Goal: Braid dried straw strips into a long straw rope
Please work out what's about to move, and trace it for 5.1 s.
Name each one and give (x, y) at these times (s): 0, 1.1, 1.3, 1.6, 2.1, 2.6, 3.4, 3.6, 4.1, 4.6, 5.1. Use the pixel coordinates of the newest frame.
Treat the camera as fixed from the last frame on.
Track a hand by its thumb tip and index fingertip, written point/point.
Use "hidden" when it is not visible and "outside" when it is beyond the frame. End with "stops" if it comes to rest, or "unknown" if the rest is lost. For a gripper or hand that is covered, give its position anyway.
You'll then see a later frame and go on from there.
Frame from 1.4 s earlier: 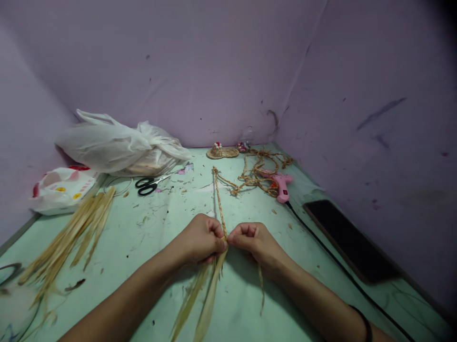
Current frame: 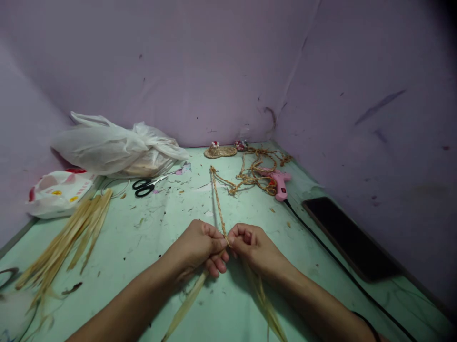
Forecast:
left hand: (234, 244)/(229, 251) (226, 253)/(225, 257) (230, 250)/(226, 253) (228, 252)/(225, 255) (222, 262)/(218, 275) (235, 284)/(235, 274) (230, 250)/(227, 255) (233, 249)/(228, 254) (230, 248)/(229, 247) (226, 244)/(226, 244) (221, 251)/(224, 245)
right hand: (223, 240)/(229, 247) (235, 267)/(228, 266) (237, 240)/(237, 247) (232, 247)/(232, 249) (230, 248)/(236, 252) (226, 249)/(231, 251) (230, 250)/(233, 249) (231, 249)/(234, 249) (230, 248)/(233, 250) (230, 247)/(227, 247) (228, 248)/(227, 252)

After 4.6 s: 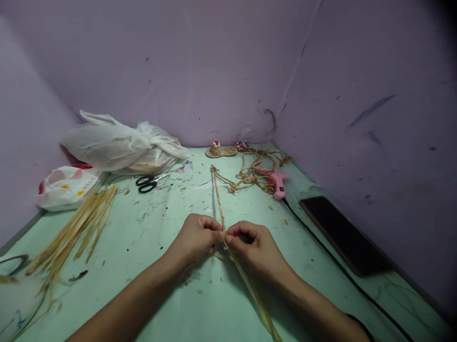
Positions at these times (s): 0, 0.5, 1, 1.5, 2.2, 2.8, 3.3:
right hand: (228, 239)/(226, 240) (227, 240)/(226, 244) (226, 238)/(228, 243) (226, 236)/(233, 236) (235, 236)/(238, 246) (226, 237)/(231, 244) (227, 236)/(231, 243)

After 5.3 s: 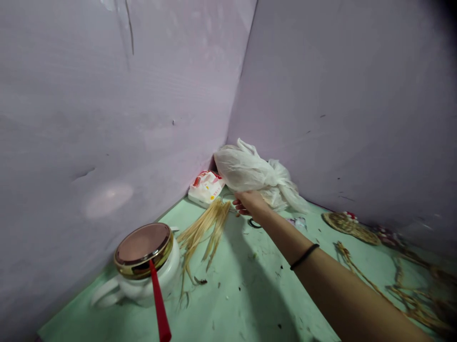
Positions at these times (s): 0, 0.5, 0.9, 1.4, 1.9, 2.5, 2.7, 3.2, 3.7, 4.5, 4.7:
single dried straw strip: (214, 237) (218, 226) (263, 208) outside outside outside outside outside outside hidden hidden
right hand: (232, 199)/(233, 203) (230, 197)/(229, 199) (267, 176)/(269, 176) outside outside outside outside outside outside outside outside

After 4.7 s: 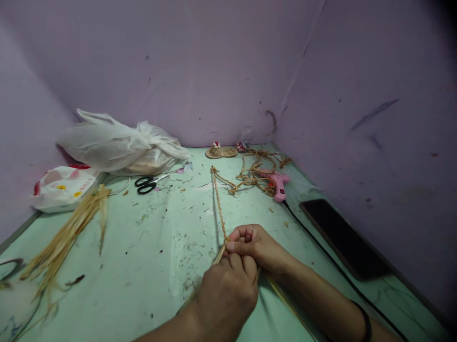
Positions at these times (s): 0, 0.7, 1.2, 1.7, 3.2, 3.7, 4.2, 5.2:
braided straw rope with loose ends: (224, 229) (230, 229) (233, 233) (231, 233) (222, 244) stops
left hand: (239, 273)/(246, 261) (234, 247)/(231, 256) (233, 249)/(233, 259) (235, 252)/(232, 256) (216, 270)/(218, 270) (230, 283)/(227, 272) unknown
right hand: (227, 249)/(231, 245) (231, 248)/(236, 246) (242, 255)/(243, 268) (237, 272)/(235, 279) (223, 264)/(232, 263) (230, 267)/(229, 263) (227, 269)/(232, 266) (231, 257)/(229, 258)

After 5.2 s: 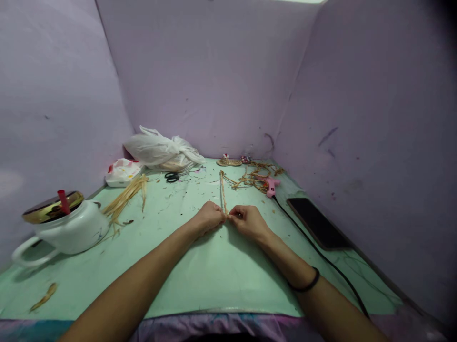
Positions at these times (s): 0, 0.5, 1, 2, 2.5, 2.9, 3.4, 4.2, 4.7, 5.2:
left hand: (226, 220)/(222, 221) (225, 219)/(219, 218) (227, 218)/(223, 218) (229, 216)/(228, 224) (226, 215)/(225, 222) (228, 214)/(226, 222) (226, 214)/(222, 220) (228, 216)/(227, 223) (215, 217)/(216, 224) (222, 220)/(221, 224)
right hand: (229, 217)/(228, 220) (227, 227)/(227, 234) (228, 213)/(227, 216) (228, 215)/(227, 220) (225, 213)/(225, 218) (227, 212)/(228, 219) (225, 210)/(230, 217) (225, 212)/(228, 219) (222, 219)/(222, 221) (219, 215)/(222, 216)

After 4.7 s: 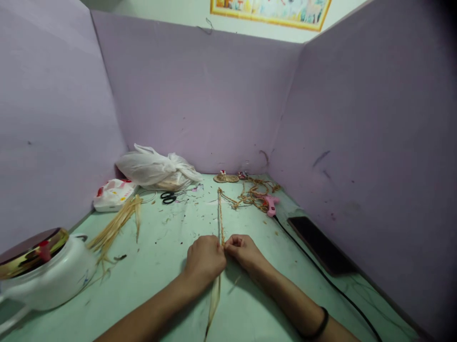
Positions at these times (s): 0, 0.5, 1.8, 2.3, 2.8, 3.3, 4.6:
left hand: (220, 246)/(220, 253) (229, 252)/(228, 255) (223, 252)/(217, 253) (223, 246)/(219, 251) (219, 249)/(218, 256) (226, 261)/(226, 257) (223, 254)/(219, 255)
right hand: (227, 248)/(228, 250) (225, 246)/(228, 246) (228, 263)/(227, 271) (231, 228)/(231, 238) (223, 244)/(222, 252) (224, 245)/(222, 249) (228, 260)/(226, 269)

